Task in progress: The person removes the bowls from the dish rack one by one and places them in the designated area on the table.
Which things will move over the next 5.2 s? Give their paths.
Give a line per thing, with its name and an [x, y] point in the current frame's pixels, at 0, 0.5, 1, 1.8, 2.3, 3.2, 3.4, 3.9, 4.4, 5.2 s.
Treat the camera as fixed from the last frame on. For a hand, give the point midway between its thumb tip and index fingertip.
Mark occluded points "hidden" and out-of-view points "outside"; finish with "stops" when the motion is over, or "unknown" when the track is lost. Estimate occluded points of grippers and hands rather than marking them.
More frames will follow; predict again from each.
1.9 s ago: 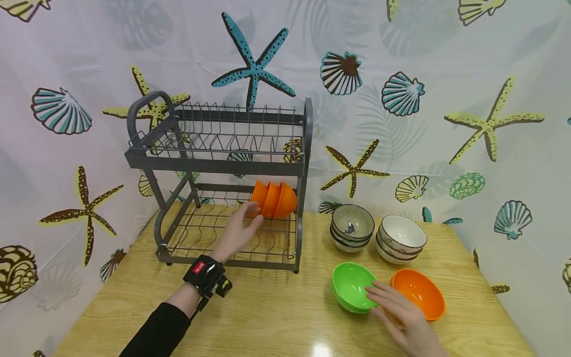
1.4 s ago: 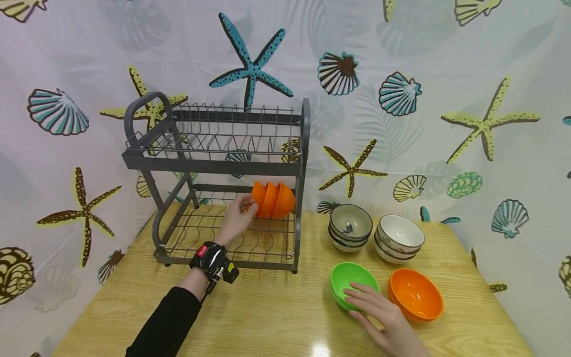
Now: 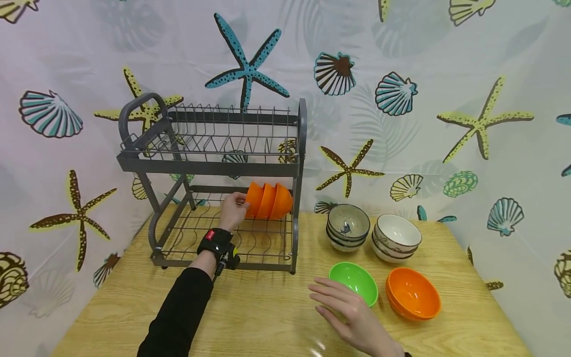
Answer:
orange plastic bowl: [254, 199] [251, 199] [248, 199] [264, 220] [286, 244] [305, 257] [314, 260] [360, 264] [404, 273] [415, 291]
left hand: [252, 199] [249, 199] [246, 203] [266, 238] [282, 263] [299, 276] [301, 271] [292, 265] [287, 262] [281, 261]
right hand: [312, 296] [316, 293] [314, 278] [307, 226] [304, 223] [316, 239] [324, 240] [370, 243] [413, 255] [425, 275]

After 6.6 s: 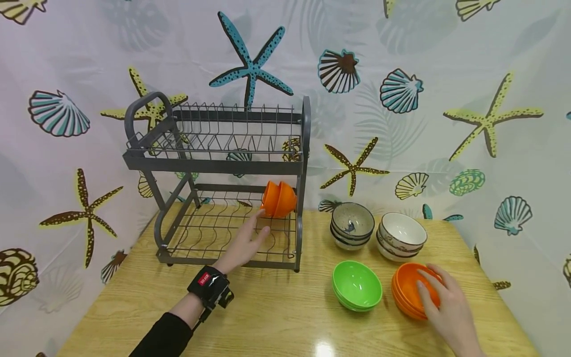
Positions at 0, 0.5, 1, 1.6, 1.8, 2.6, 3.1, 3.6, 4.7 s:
orange plastic bowl: [270, 198] [270, 198] [271, 199] [272, 199] [271, 200] [266, 199] [258, 198] [256, 198] [284, 225]
left hand: [269, 217] [268, 206] [267, 201] [269, 200] [269, 202] [260, 200] [252, 199] [249, 204] [277, 239]
right hand: [412, 271] [394, 276] [379, 279] [374, 282] [374, 283] [374, 283] [375, 282] [376, 274] [363, 244]

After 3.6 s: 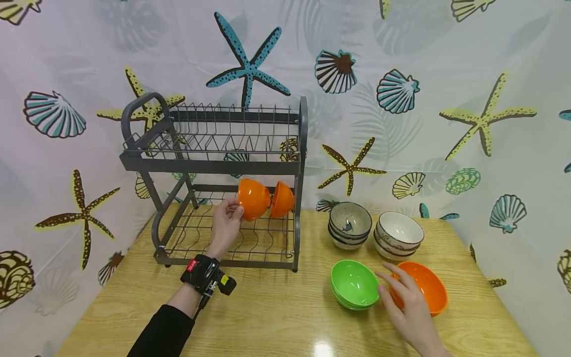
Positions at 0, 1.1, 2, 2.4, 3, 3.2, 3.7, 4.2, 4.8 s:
orange plastic bowl: [253, 198] [282, 225] [310, 256] [314, 259] [352, 265] [374, 267] [418, 275] [421, 284] [423, 283]
left hand: [247, 204] [275, 239] [305, 274] [307, 276] [303, 265] [298, 263] [290, 257] [289, 257] [286, 250]
right hand: [374, 273] [360, 243] [325, 238] [328, 243] [362, 247] [383, 249] [431, 259] [435, 270] [432, 269]

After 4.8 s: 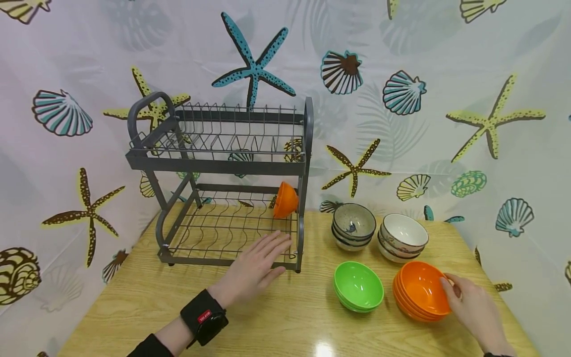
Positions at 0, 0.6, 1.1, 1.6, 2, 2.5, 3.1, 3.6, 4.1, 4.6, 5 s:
orange plastic bowl: [285, 200] [285, 200] [285, 200] [285, 200] [287, 199] [288, 198] [285, 199] [277, 200] [273, 203] [279, 213] [296, 225]
left hand: [290, 251] [283, 228] [280, 218] [277, 212] [282, 209] [285, 203] [279, 201] [270, 201] [266, 206] [270, 220] [284, 235]
right hand: [436, 272] [424, 268] [408, 269] [390, 275] [382, 276] [380, 275] [380, 275] [381, 275] [382, 273] [380, 270] [373, 266]

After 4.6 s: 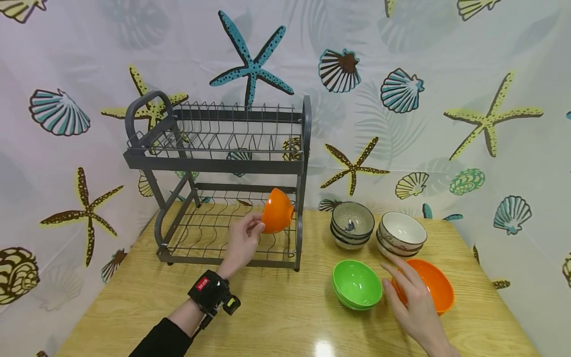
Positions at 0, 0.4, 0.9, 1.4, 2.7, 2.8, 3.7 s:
orange plastic bowl: [277, 211] [293, 224] [311, 254] [322, 274] [402, 265] [409, 266] [430, 281]
left hand: [269, 219] [283, 234] [298, 266] [313, 287] [287, 275] [284, 274] [267, 273]
right hand: [378, 268] [372, 264] [351, 267] [338, 289] [404, 290] [410, 291] [429, 302]

